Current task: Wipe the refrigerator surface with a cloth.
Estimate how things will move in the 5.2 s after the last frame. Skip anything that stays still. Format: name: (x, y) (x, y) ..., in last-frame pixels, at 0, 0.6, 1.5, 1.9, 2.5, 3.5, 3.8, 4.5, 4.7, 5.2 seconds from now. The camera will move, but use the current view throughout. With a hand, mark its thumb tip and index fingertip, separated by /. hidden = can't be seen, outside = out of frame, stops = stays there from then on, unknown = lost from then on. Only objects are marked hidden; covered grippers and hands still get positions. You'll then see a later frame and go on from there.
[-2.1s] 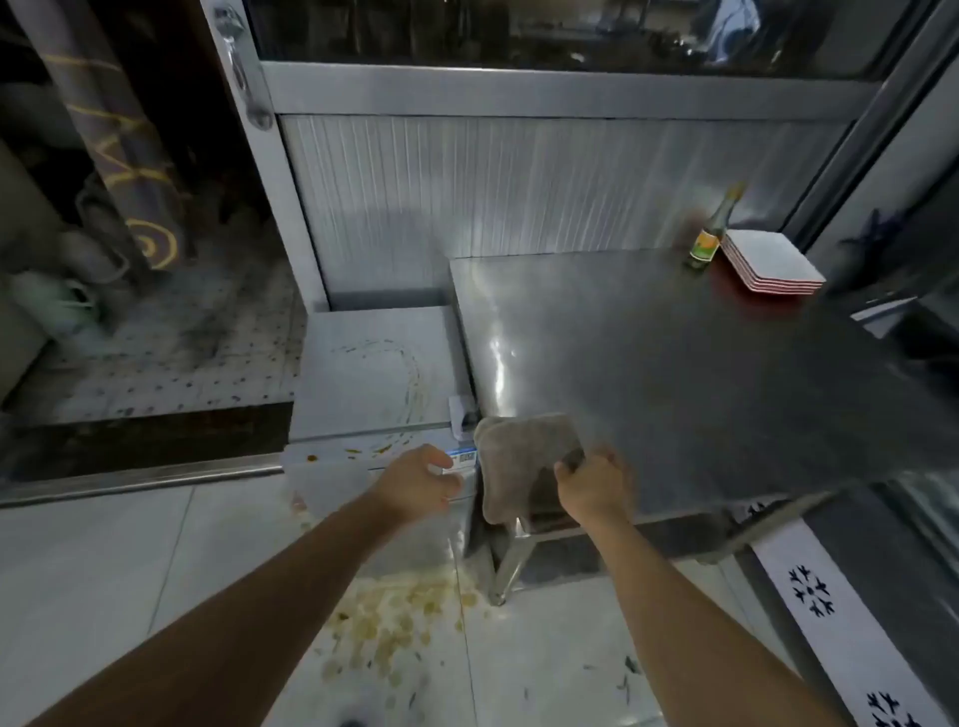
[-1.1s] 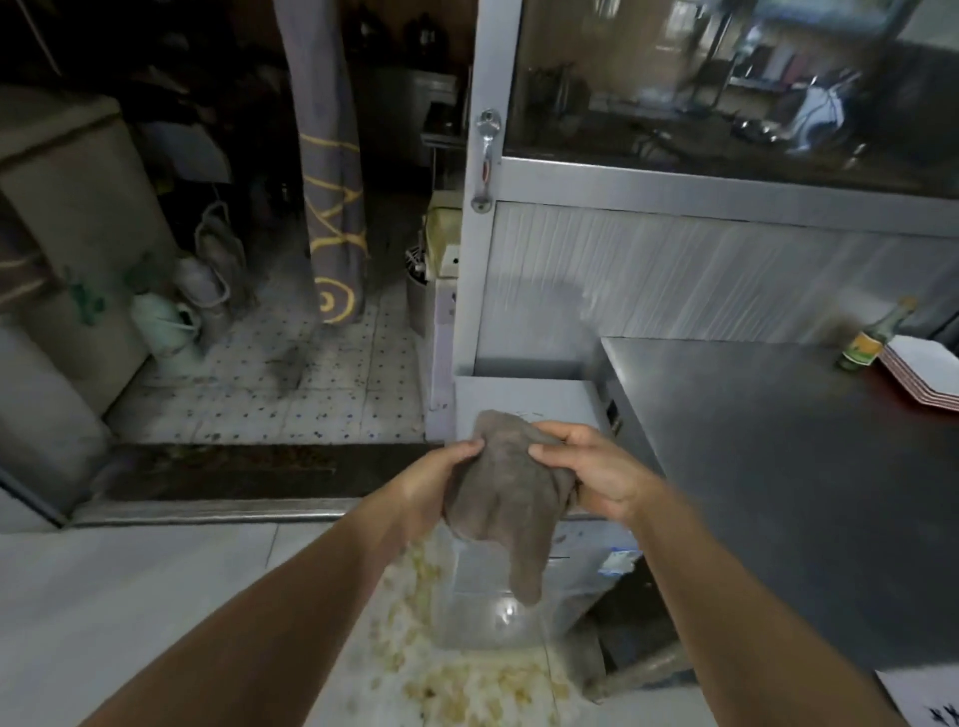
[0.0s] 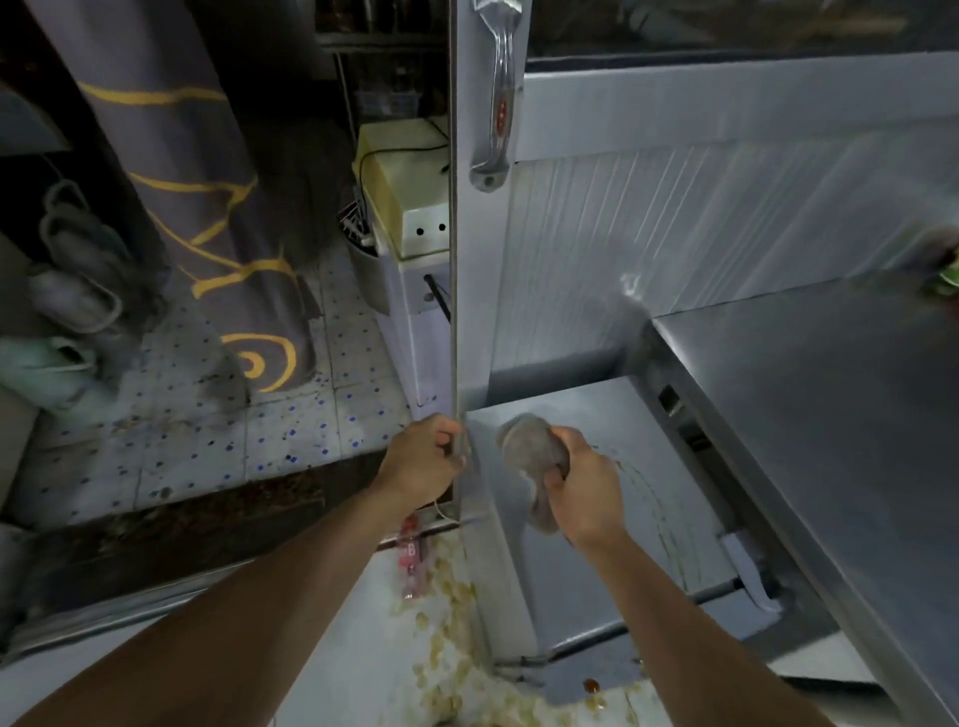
gray cleaning cloth: (532, 457) (503, 435) (572, 393) (597, 411) (655, 399) (619, 452) (576, 462) (526, 506) (541, 523) (548, 555)
left hand: (461, 459)/(462, 432) (451, 441)/(457, 418) (509, 417)/(516, 389) (531, 413)/(541, 382) (526, 411)/(546, 385) (494, 461)/(516, 427) (493, 462)/(517, 428) (462, 470)/(491, 426) (461, 478)/(485, 431) (486, 507)/(508, 458)
right hand: (554, 462)/(551, 432) (485, 465)/(487, 429) (565, 405)/(573, 378) (580, 433)/(589, 400) (639, 414)/(656, 391) (607, 475)/(617, 445) (558, 488)/(570, 453) (505, 544)/(523, 504) (508, 575)/(529, 520) (524, 621)/(540, 567)

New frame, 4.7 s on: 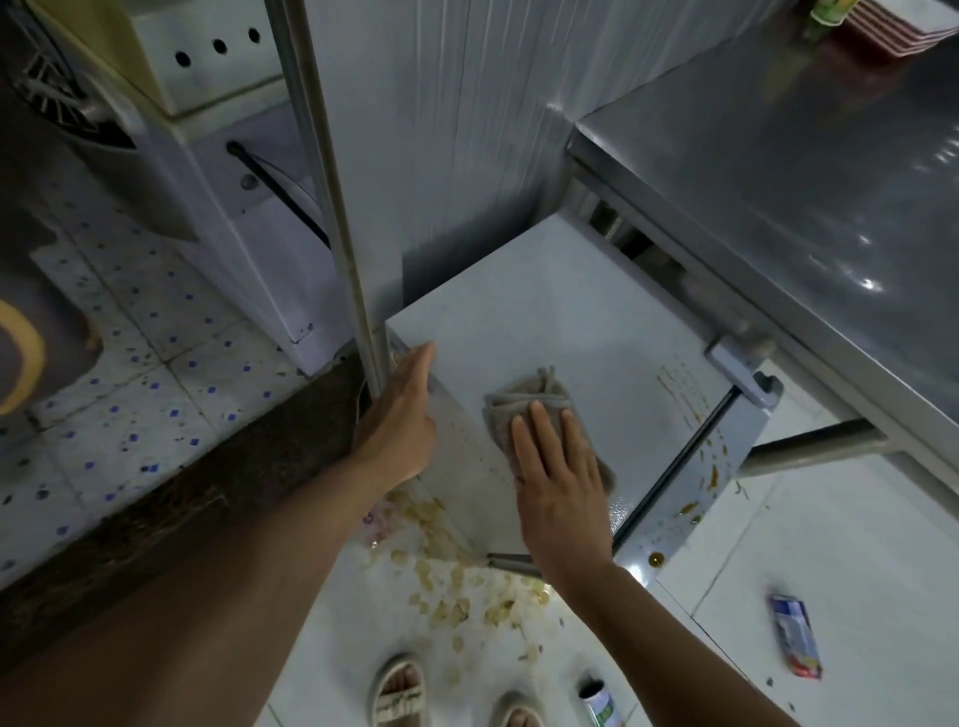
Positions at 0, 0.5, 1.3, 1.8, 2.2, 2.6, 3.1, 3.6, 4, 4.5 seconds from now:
gray cleaning cloth: (536, 420) (560, 451) (673, 389) (699, 361) (705, 332) (748, 367) (761, 369) (700, 440) (691, 414) (694, 407)
left hand: (419, 409)/(427, 336) (467, 430)/(472, 359) (598, 389)/(613, 338) (613, 375)/(625, 329) (611, 377)/(624, 329) (605, 377)/(620, 331) (606, 376)/(621, 330) (585, 426)/(616, 377) (585, 435)/(612, 387) (554, 490)/(586, 436)
right hand: (519, 493)/(522, 423) (561, 534)/(558, 469) (650, 424)/(671, 380) (694, 413)/(702, 372) (699, 359)/(700, 312) (745, 399)/(758, 364) (754, 400)/(770, 366) (686, 480)/(709, 428) (683, 451)/(700, 400) (706, 436)/(701, 389)

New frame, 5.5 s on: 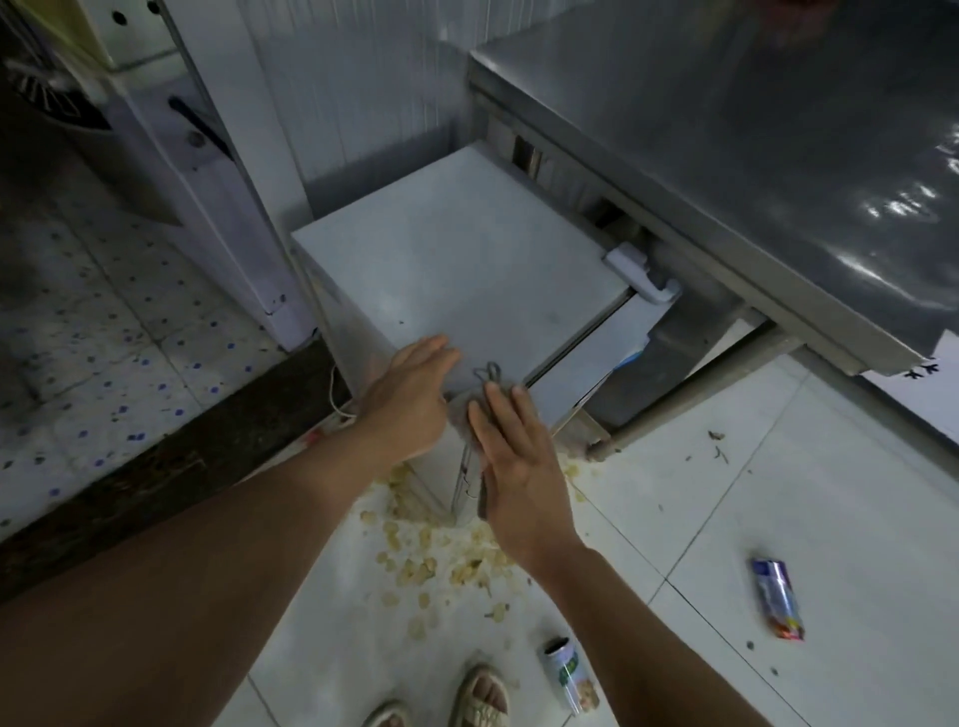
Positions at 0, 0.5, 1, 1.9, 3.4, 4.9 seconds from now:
gray cleaning cloth: (479, 411) (610, 299) (506, 385) (503, 378) (324, 233) (309, 261)
left hand: (430, 384)/(458, 333) (465, 375)/(498, 331) (445, 371)/(483, 334) (347, 324)/(411, 303) (246, 251)/(278, 214) (278, 280)/(254, 254)
right hand: (485, 456)/(474, 408) (614, 330)/(623, 286) (521, 413)/(512, 370) (467, 415)/(520, 364) (321, 281)/(327, 223) (297, 277)/(288, 232)

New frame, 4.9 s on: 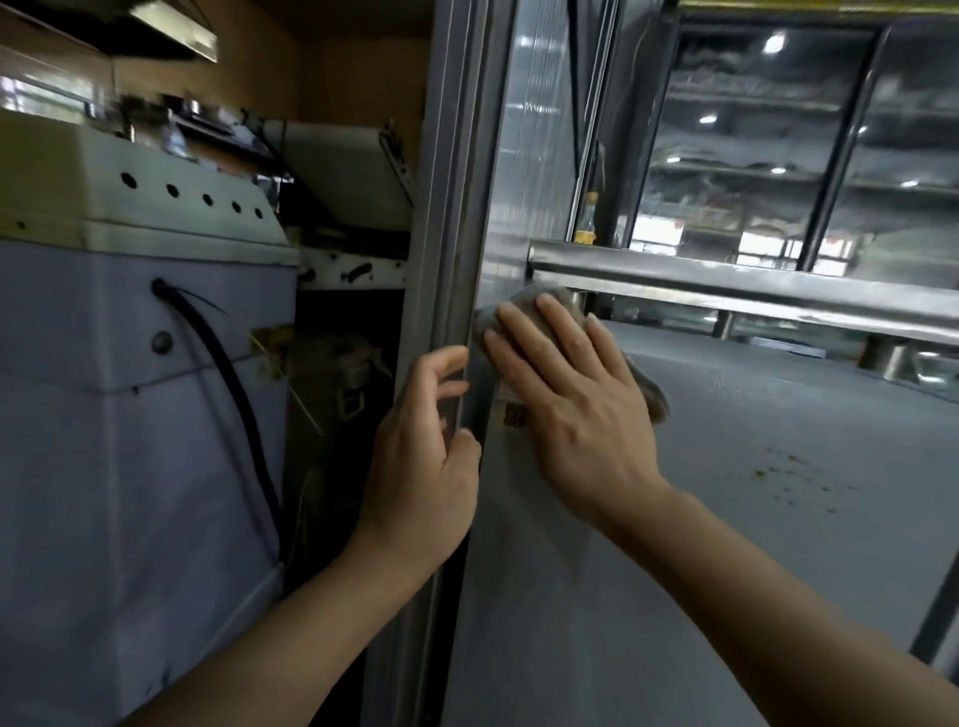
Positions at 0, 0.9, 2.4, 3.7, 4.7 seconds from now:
gray cleaning cloth: (562, 345) (689, 535) (936, 617) (646, 607) (499, 552)
left hand: (462, 424)/(477, 347) (586, 439)/(636, 345) (757, 583)/(805, 490) (531, 615)/(555, 519) (449, 635)/(449, 545)
right hand: (524, 391)/(498, 326) (705, 626)/(650, 550) (861, 657)/(931, 605) (659, 686)/(614, 613) (519, 631)/(473, 575)

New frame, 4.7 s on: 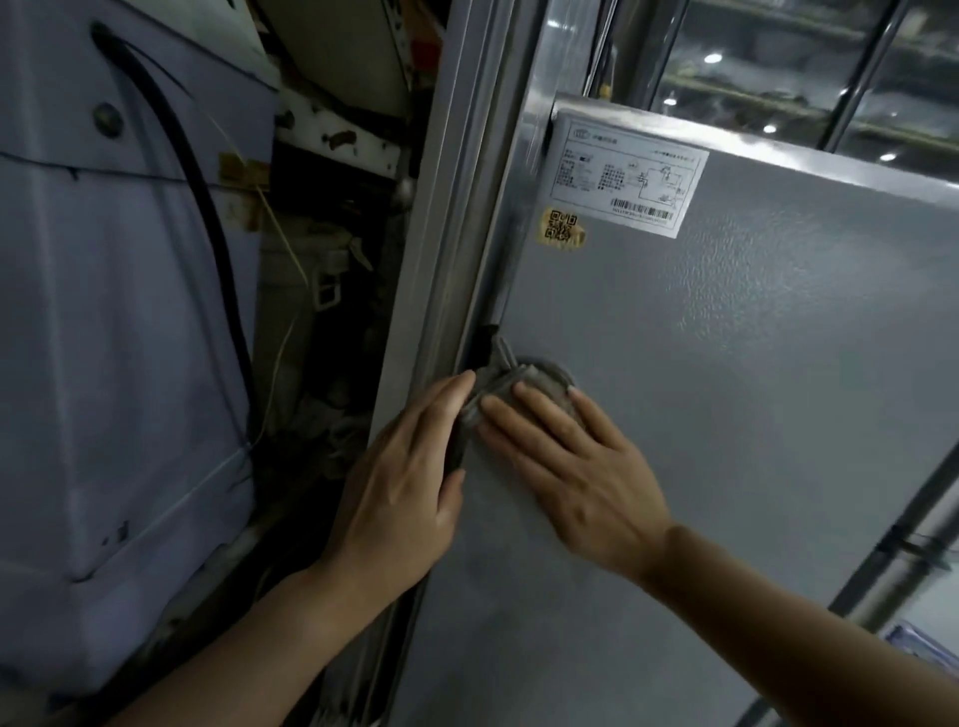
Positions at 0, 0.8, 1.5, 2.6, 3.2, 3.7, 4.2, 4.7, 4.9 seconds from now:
gray cleaning cloth: (517, 393) (492, 517) (662, 476) (871, 522) (756, 659) (643, 653) (553, 635) (502, 599) (509, 535)
left hand: (459, 470)/(471, 368) (436, 545)/(462, 440) (496, 563)/(519, 444) (487, 557)/(521, 449) (495, 602)/(546, 510) (494, 598)/(549, 511) (433, 604)/(495, 524) (406, 607)/(455, 527) (391, 618)/(429, 538)
right hand: (533, 471)/(488, 414) (517, 578)/(467, 526) (686, 537)/(647, 478) (867, 553)/(865, 525) (738, 680)/(738, 677) (662, 687)/(635, 648) (579, 663)/(540, 621) (521, 630)/(493, 588) (521, 585)/(496, 536)

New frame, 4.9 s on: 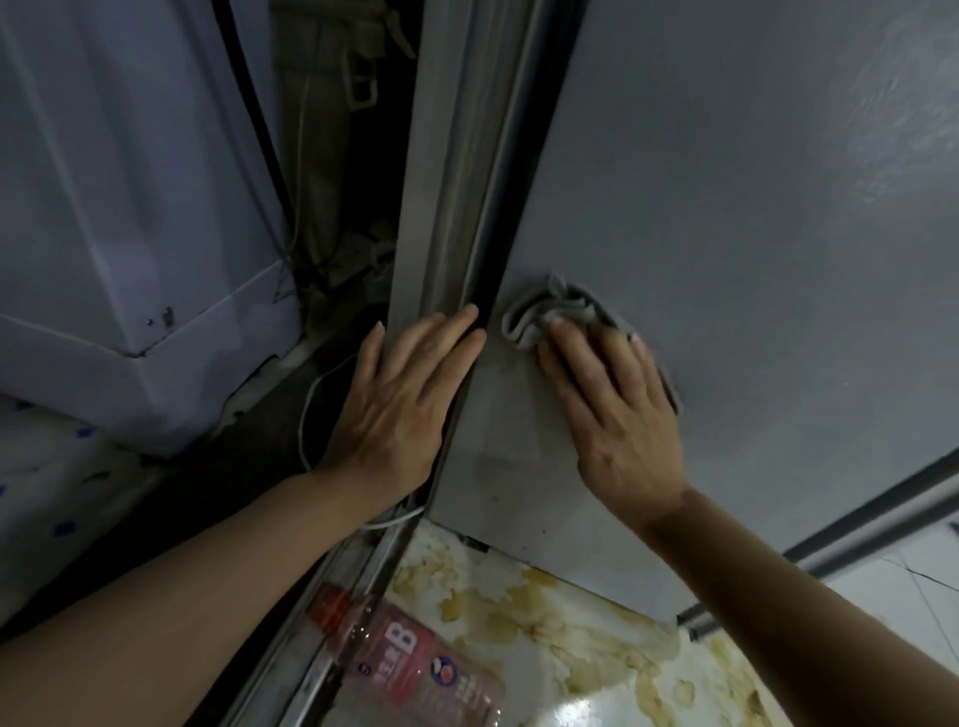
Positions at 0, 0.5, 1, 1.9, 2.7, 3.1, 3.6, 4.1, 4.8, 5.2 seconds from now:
gray cleaning cloth: (569, 327) (516, 308) (471, 482) (578, 487) (714, 498) (729, 539) (689, 576) (665, 586) (587, 520) (517, 537)
left hand: (431, 408)/(473, 328) (402, 420)/(429, 344) (393, 442)/(427, 376) (459, 446)/(511, 391) (477, 482)/(544, 426) (467, 490)/(541, 426) (453, 536)/(522, 470) (443, 529)/(517, 473) (419, 528)/(475, 466) (401, 520)/(463, 459)
right hand: (577, 382)/(553, 327) (517, 361)/(493, 311) (491, 523)/(454, 487) (597, 514)/(565, 486) (732, 535)/(716, 496) (763, 562)/(746, 538) (723, 607)/(693, 574) (693, 609)/(674, 582) (605, 556)/(581, 519) (547, 563)/(521, 537)

